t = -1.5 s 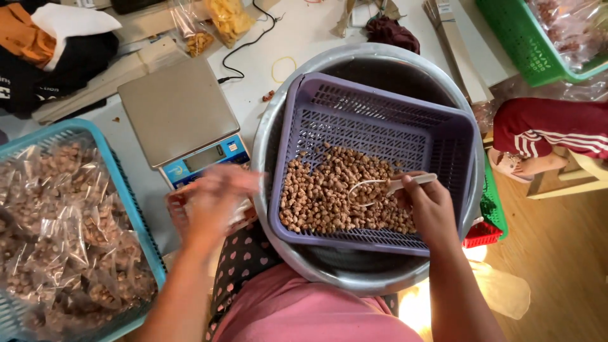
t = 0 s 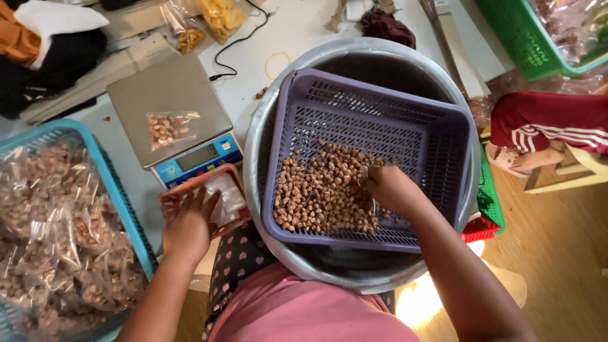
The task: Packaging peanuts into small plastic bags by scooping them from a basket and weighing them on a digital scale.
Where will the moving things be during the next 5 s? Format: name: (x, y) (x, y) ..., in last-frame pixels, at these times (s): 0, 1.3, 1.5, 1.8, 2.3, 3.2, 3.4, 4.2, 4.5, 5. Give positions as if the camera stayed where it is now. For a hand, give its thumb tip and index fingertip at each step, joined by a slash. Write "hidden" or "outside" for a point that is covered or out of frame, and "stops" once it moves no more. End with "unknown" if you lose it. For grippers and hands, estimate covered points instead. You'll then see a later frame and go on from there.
white plastic spoon with orange flower: (366, 185) (372, 160) (389, 154) (408, 176) (406, 166) (376, 208) (374, 200) (365, 163) (356, 167) (402, 161)
small clear peanut bag: (171, 128) (171, 128) (171, 128) (171, 143) (170, 170) hidden hidden hidden hidden hidden
small clear peanut bag: hidden (331, 188) (333, 190) (182, 107) (166, 110) stops
small clear peanut bag: hidden hidden hidden hidden hidden hidden hidden (308, 203) (322, 191) (220, 169)
left hand: (214, 229)/(219, 194) (327, 202)/(329, 180) (325, 201)/(334, 190) (175, 105)/(174, 100) (138, 174)/(136, 166) (195, 222)/(188, 205) (207, 232)/(211, 213) (316, 211)/(318, 199) (315, 209)/(319, 196) (220, 171)/(216, 167)
right hand: (367, 178)/(372, 193) (394, 151)/(382, 152) (420, 147)/(409, 144) (432, 173)/(423, 168) (431, 160)/(420, 157) (378, 206)/(381, 208) (368, 193)/(372, 202) (390, 153)/(381, 151) (369, 162)/(358, 162) (429, 153)/(418, 151)

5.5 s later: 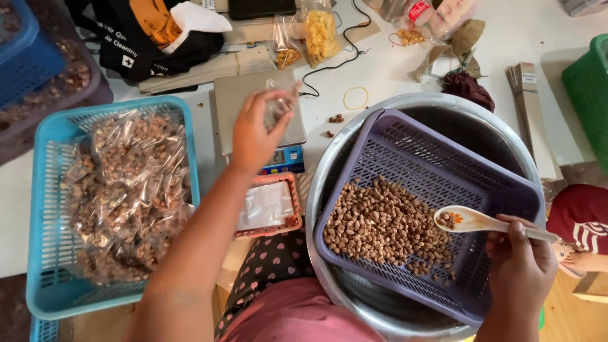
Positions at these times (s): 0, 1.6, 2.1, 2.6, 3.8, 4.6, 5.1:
white plastic spoon with orange flower: (486, 223) (476, 242) (453, 248) (432, 253) (443, 210) (408, 217) (426, 212)
small clear peanut bag: (278, 106) (254, 144) (29, 189) hidden hidden hidden hidden
small clear peanut bag: hidden hidden hidden hidden (384, 226) (273, 121) (266, 125)
left hand: (290, 116)/(280, 94) (253, 136)/(251, 131) (28, 190)/(27, 189) (124, 187)/(99, 165) (390, 237)/(388, 223) (278, 130)/(272, 104) (262, 221)/(269, 197)
right hand: (519, 226)/(507, 219) (505, 229)/(494, 225) unknown

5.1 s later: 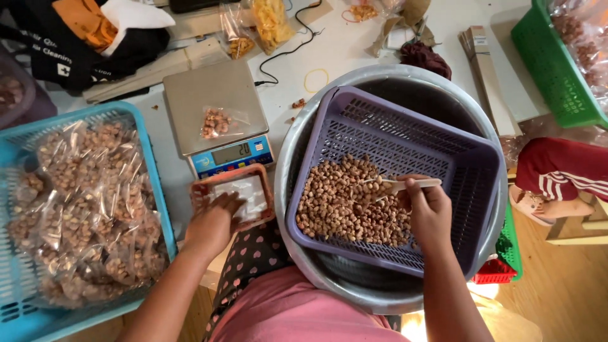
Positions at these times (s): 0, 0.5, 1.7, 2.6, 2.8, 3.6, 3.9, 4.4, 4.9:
white plastic spoon with orange flower: (394, 187) (396, 179) (447, 186) (402, 214) (392, 220) (386, 192) (395, 186) (429, 192) (440, 203)
small clear peanut bag: (220, 123) (220, 123) (195, 140) (11, 269) hidden hidden hidden hidden hidden
small clear peanut bag: hidden (314, 205) (204, 111) (204, 111) (204, 111) (204, 111) (204, 111) (204, 111) (176, 159)
small clear peanut bag: hidden hidden hidden hidden hidden (264, 197) (339, 210) (293, 176) (211, 111)
left hand: (239, 221)/(242, 196) (312, 198)/(311, 198) (218, 143)/(213, 135) (56, 246)/(7, 249) (190, 214)/(191, 203) (267, 187)/(282, 193) (341, 226)/(343, 209) (285, 178)/(288, 181) (230, 129)/(205, 102)
right hand: (410, 181)/(399, 181) (420, 171)/(406, 171) (477, 194)/(472, 187) unknown

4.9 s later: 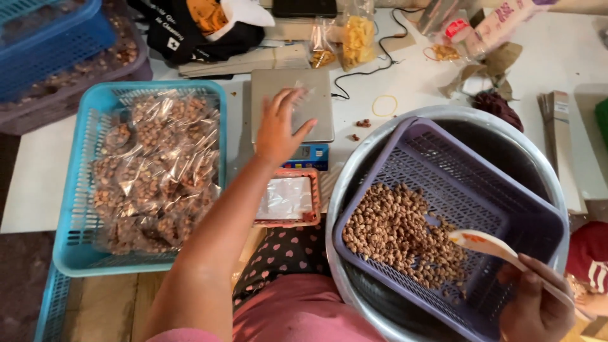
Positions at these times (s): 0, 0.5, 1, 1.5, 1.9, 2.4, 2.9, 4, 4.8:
white plastic spoon with orange flower: (503, 253) (468, 232) (463, 292) (429, 239) (471, 229) (488, 230) (531, 263) (478, 235) (421, 237)
small clear peanut bag: (251, 138) (206, 190) (201, 197) (201, 197) (201, 197) (201, 197) (201, 197) hidden hidden
small clear peanut bag: (293, 103) (276, 123) (276, 123) (276, 123) (276, 123) (276, 123) (276, 123) (193, 197) hidden
small clear peanut bag: hidden hidden hidden hidden (374, 219) (404, 234) (315, 102) (287, 103) (287, 103)
left hand: (313, 123)/(300, 93) (225, 200)/(219, 185) (279, 208)/(272, 184) (287, 206)/(291, 196) (382, 224)/(380, 224) (409, 253)/(417, 228) (335, 108)/(334, 104) (201, 214)/(192, 190) (290, 212)/(294, 194)
right hand: (532, 274)/(527, 262) (501, 248)/(495, 241) (486, 289)/(485, 288) (438, 238)/(431, 246) (501, 230)/(489, 228) (520, 240)/(512, 233) (565, 273)/(551, 264) (513, 239)/(502, 233) (438, 235)/(430, 237)

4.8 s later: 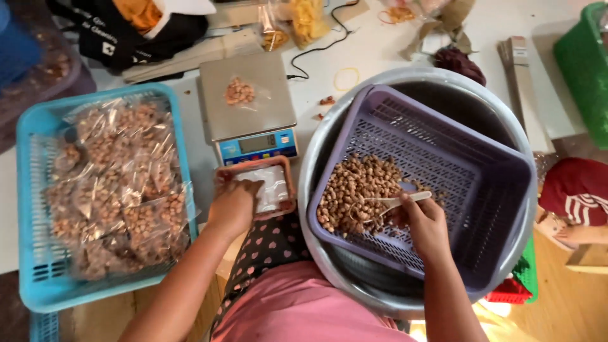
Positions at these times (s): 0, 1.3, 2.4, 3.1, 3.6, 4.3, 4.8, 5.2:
white plastic spoon with orange flower: (391, 202) (458, 208) (461, 214) (464, 226) (457, 211) (470, 228) (392, 219) (393, 196)
small clear peanut bag: (242, 92) (242, 92) (375, 227) (237, 100) (258, 155) (118, 205) hidden hidden
small clear peanut bag: hidden (250, 138) (241, 114) (239, 145) (237, 169) (106, 210) hidden hidden
left hand: (262, 203)/(263, 184) (258, 140)/(263, 128) (374, 247)/(394, 206) (244, 103)/(245, 100) (226, 153)/(227, 148) (147, 226)/(118, 204) (253, 210)/(265, 192) (261, 175)/(267, 174)
right hand: (406, 197)/(400, 201) (481, 219)/(477, 210) (493, 218)/(484, 211) (492, 227)/(486, 226) (490, 206)/(478, 205) (493, 219)/(491, 220) (404, 208)/(409, 215) (398, 185)/(394, 197)

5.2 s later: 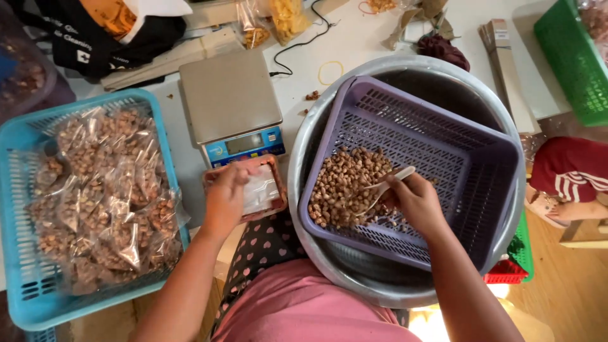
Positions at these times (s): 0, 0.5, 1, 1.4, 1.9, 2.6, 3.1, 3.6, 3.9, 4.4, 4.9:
white plastic spoon with orange flower: (382, 187) (438, 170) (422, 162) (384, 184) (398, 177) (418, 175) (458, 168) (456, 190) (439, 179) (427, 176) (397, 205)
small clear peanut bag: (249, 181) (373, 198) (348, 145) (243, 96) (237, 106) (237, 106) (237, 106) (237, 137) (236, 155) (89, 227) hidden
small clear peanut bag: hidden hidden hidden hidden hidden (366, 193) (359, 186) (240, 111) (220, 92) stops
left hand: (248, 173)/(255, 172) (373, 213)/(373, 199) (336, 136)/(343, 144) (261, 118)/(248, 91) (255, 199)/(259, 183) (371, 210)/(372, 192) (357, 184)/(362, 179) (256, 120)/(241, 98) (221, 148)/(224, 142) (117, 240)/(88, 227) (247, 201)/(253, 181)
right hand: (386, 176)/(383, 188) (461, 169)/(453, 175) (441, 163)/(432, 161) (383, 183)/(377, 186) (418, 170)/(409, 169) (443, 179)/(439, 172) (490, 167)/(478, 163) (485, 189)/(473, 185) (467, 176)/(459, 173) (456, 170)/(447, 169) (402, 199)/(399, 212)

